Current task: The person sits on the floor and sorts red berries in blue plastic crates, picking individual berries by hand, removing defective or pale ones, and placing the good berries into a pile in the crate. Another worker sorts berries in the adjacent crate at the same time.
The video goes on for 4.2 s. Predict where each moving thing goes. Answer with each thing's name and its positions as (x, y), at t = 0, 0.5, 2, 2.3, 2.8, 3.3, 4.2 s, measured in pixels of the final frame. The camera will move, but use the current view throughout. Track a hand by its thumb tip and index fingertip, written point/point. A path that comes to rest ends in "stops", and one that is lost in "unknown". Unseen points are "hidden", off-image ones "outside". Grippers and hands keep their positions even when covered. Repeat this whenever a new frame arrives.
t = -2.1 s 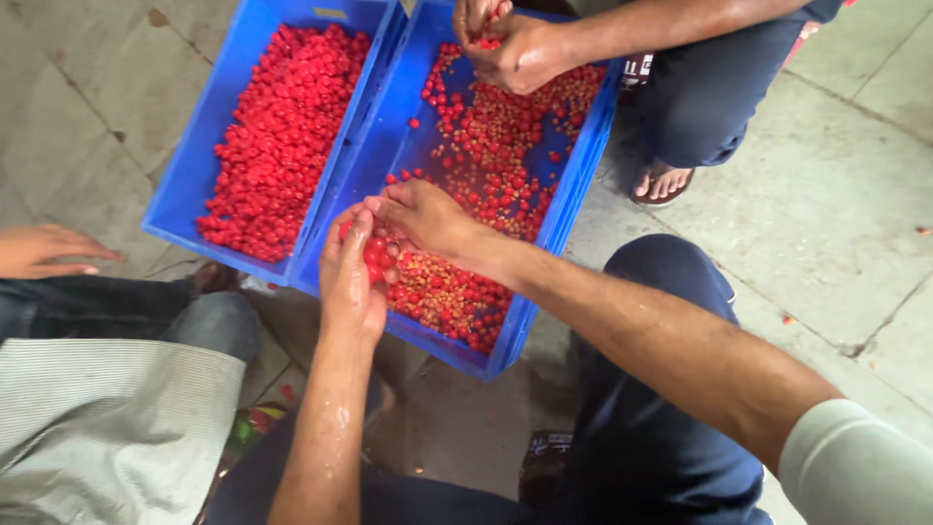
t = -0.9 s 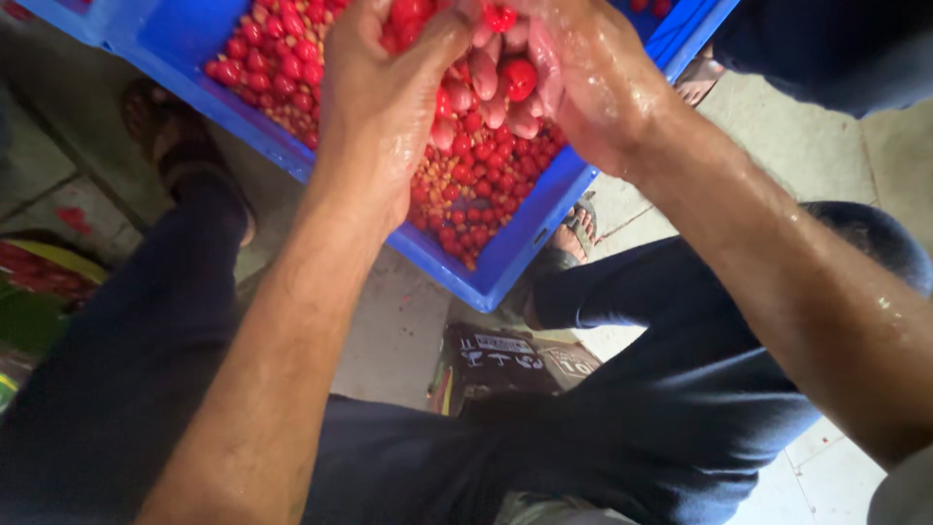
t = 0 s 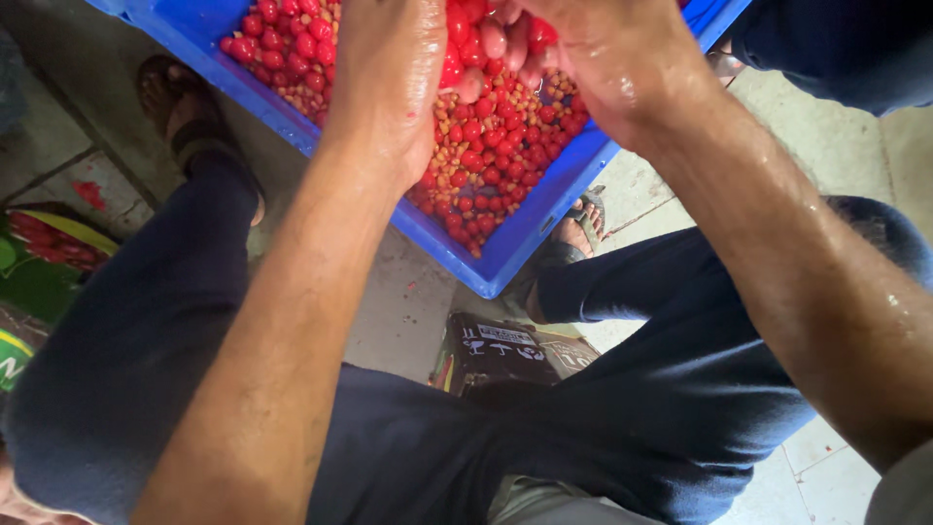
handful of red berries: (466, 36) outside (454, 48) (453, 46) (439, 55) (412, 30) (443, 67)
left hand: outside/(495, 10) outside outside outside outside outside outside
right hand: outside/(501, 20) outside outside/(483, 10) outside/(485, 7) outside outside outside/(472, 32)

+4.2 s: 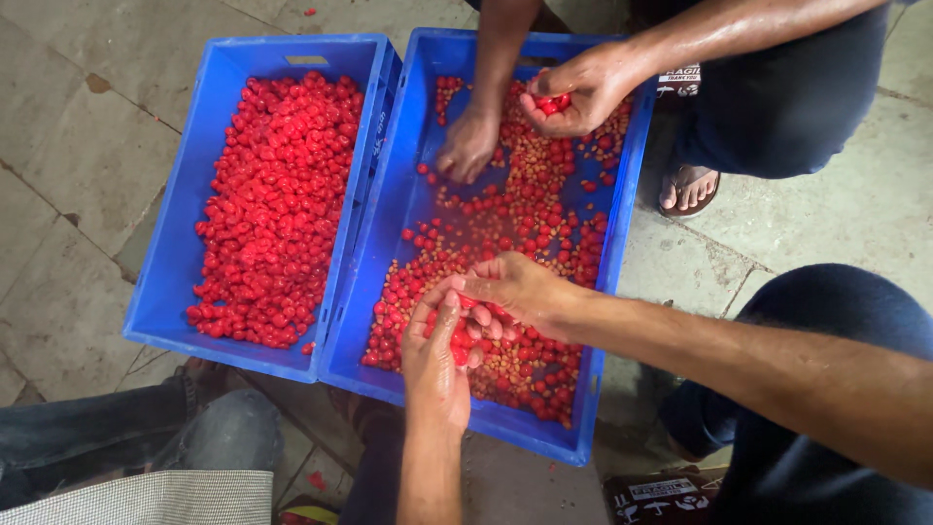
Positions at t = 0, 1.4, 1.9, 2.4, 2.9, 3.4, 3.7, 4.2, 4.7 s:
handful of red berries: (464, 337) (461, 337) (440, 334) (425, 334) (456, 335) (454, 331) (454, 338) (462, 335) (483, 302)
left hand: (451, 295)/(459, 284) (445, 295)/(456, 289) (416, 301)/(423, 276) (406, 302)/(402, 273) (445, 294)/(452, 287) (424, 298)/(433, 278) (426, 297)/(433, 264) (444, 296)/(451, 285) (446, 297)/(449, 287)
right hand: (456, 279)/(472, 310) (452, 286)/(463, 312) (449, 296)/(461, 312) (451, 288)/(460, 298) (452, 284)/(468, 322) (459, 282)/(459, 301) (455, 293)/(452, 302) (456, 282)/(473, 309) (474, 254)/(464, 277)

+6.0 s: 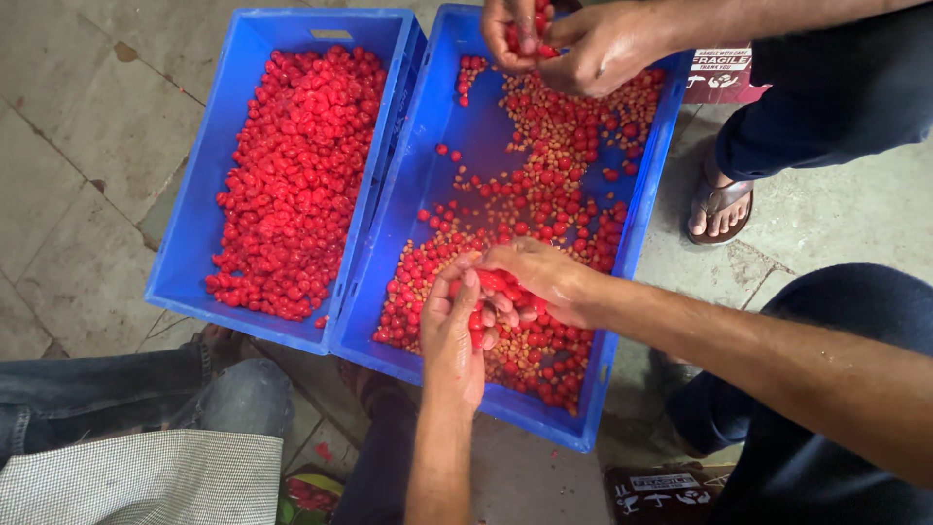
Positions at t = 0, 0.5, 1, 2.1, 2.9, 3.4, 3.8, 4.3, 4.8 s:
handful of red berries: (493, 296) (496, 302) (492, 288) (445, 305) (486, 296) (488, 304) (497, 298) (507, 306) (497, 311)
left hand: (467, 274)/(476, 260) (459, 277)/(467, 275) (436, 281)/(452, 262) (414, 277)/(430, 261) (431, 274)/(446, 257) (456, 271)/(463, 259) (463, 272)/(477, 264) (470, 279)/(472, 277) (448, 278)/(465, 258)
right hand: (480, 257)/(495, 295) (474, 283)/(493, 318) (481, 251)/(485, 283) (467, 260)/(480, 287) (482, 265)/(478, 274) (467, 270)/(479, 290) (475, 261)/(486, 287) (471, 267)/(479, 301) (471, 288)/(466, 289)

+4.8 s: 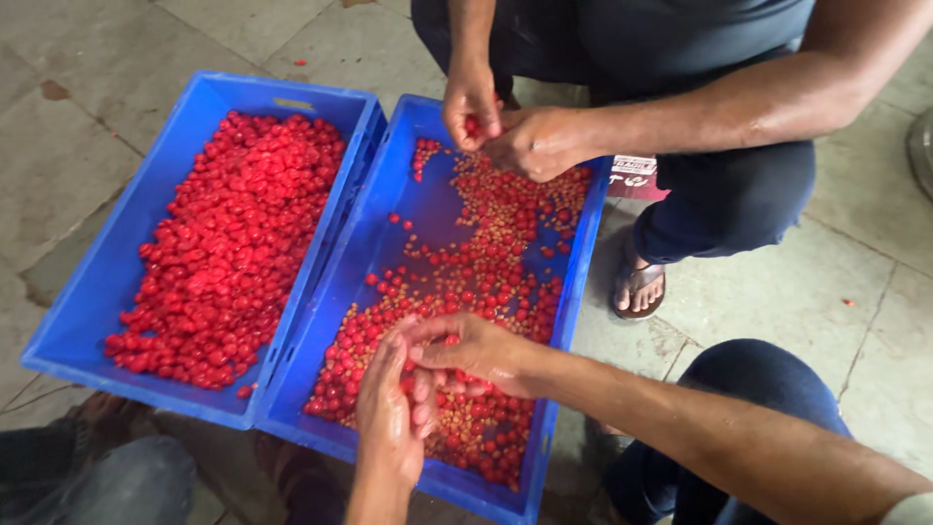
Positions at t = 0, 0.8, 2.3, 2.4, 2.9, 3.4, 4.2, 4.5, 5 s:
left hand: (393, 344)/(411, 325) (404, 347)/(416, 337) (402, 347)/(411, 332) (404, 347)/(416, 336) (394, 345)/(405, 335) (380, 355)/(379, 328) (412, 349)/(423, 340) (415, 350)/(424, 337) (394, 343)/(397, 319)
right hand: (417, 355)/(410, 356) (416, 337)/(425, 361) (410, 346)/(418, 364) (410, 341)/(423, 367) (425, 340)/(423, 356) (412, 339)/(421, 359) (424, 340)/(427, 359) (420, 336)/(423, 365) (416, 330)/(423, 335)

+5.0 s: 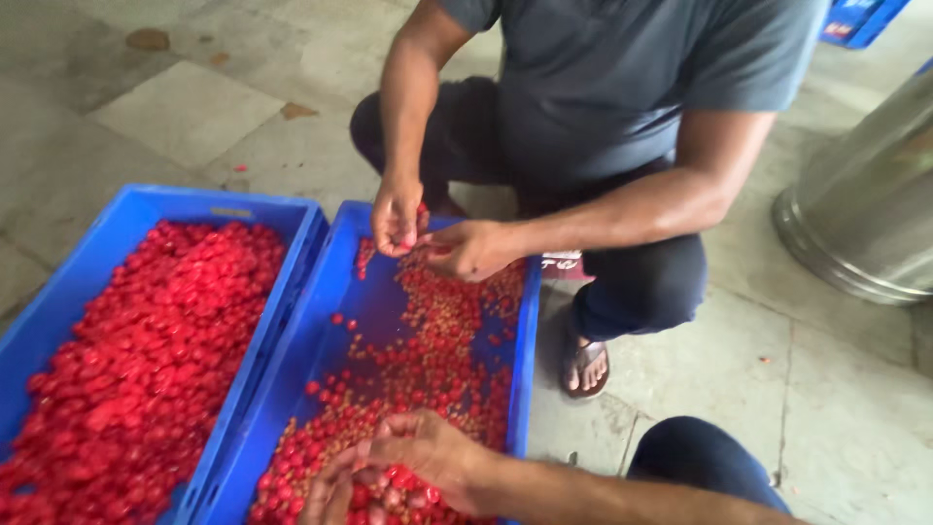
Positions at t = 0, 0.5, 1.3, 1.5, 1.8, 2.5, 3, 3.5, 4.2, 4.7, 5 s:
handful of red berries: (399, 483) (373, 508) (398, 494) (399, 495) (402, 483) (399, 490) (402, 488) (409, 488) (401, 484) (421, 476) (417, 484)
left hand: (338, 460)/(342, 432) (315, 472)/(315, 452) (367, 472)/(365, 468) (378, 478)/(368, 464) (365, 469)/(369, 452) (349, 467)/(361, 444) (355, 468)/(368, 455) (380, 475)/(377, 431) (359, 467)/(369, 448) (381, 459)/(396, 447) (385, 457)/(388, 455)
right hand: (363, 446)/(371, 450) (344, 482)/(352, 500) (364, 453)/(373, 498) (359, 463)/(370, 496) (366, 451)/(372, 475) (356, 463)/(369, 484) (365, 461)/(371, 478) (361, 454)/(379, 488) (363, 451)/(379, 473) (390, 441)/(395, 451) (390, 451)/(394, 462)

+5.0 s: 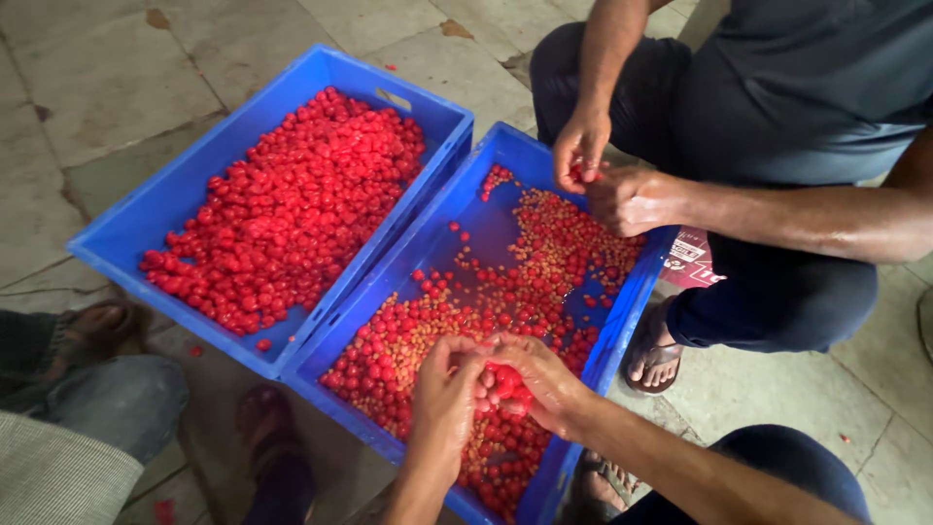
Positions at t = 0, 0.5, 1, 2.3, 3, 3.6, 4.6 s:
handful of red berries: (504, 385) (528, 213) hidden hidden hidden hidden hidden
left hand: (486, 350)/(486, 352) (500, 363)/(498, 356) (527, 457)/(515, 433) (420, 334)/(401, 334) (467, 316)/(481, 320) (440, 324)/(458, 319) (459, 312)/(468, 312)
right hand: (491, 348)/(490, 359) (543, 172)/(517, 191) (443, 301)/(453, 285) (521, 414)/(527, 404) (538, 417)/(537, 410) (487, 367)/(484, 357) (486, 332)/(483, 319)

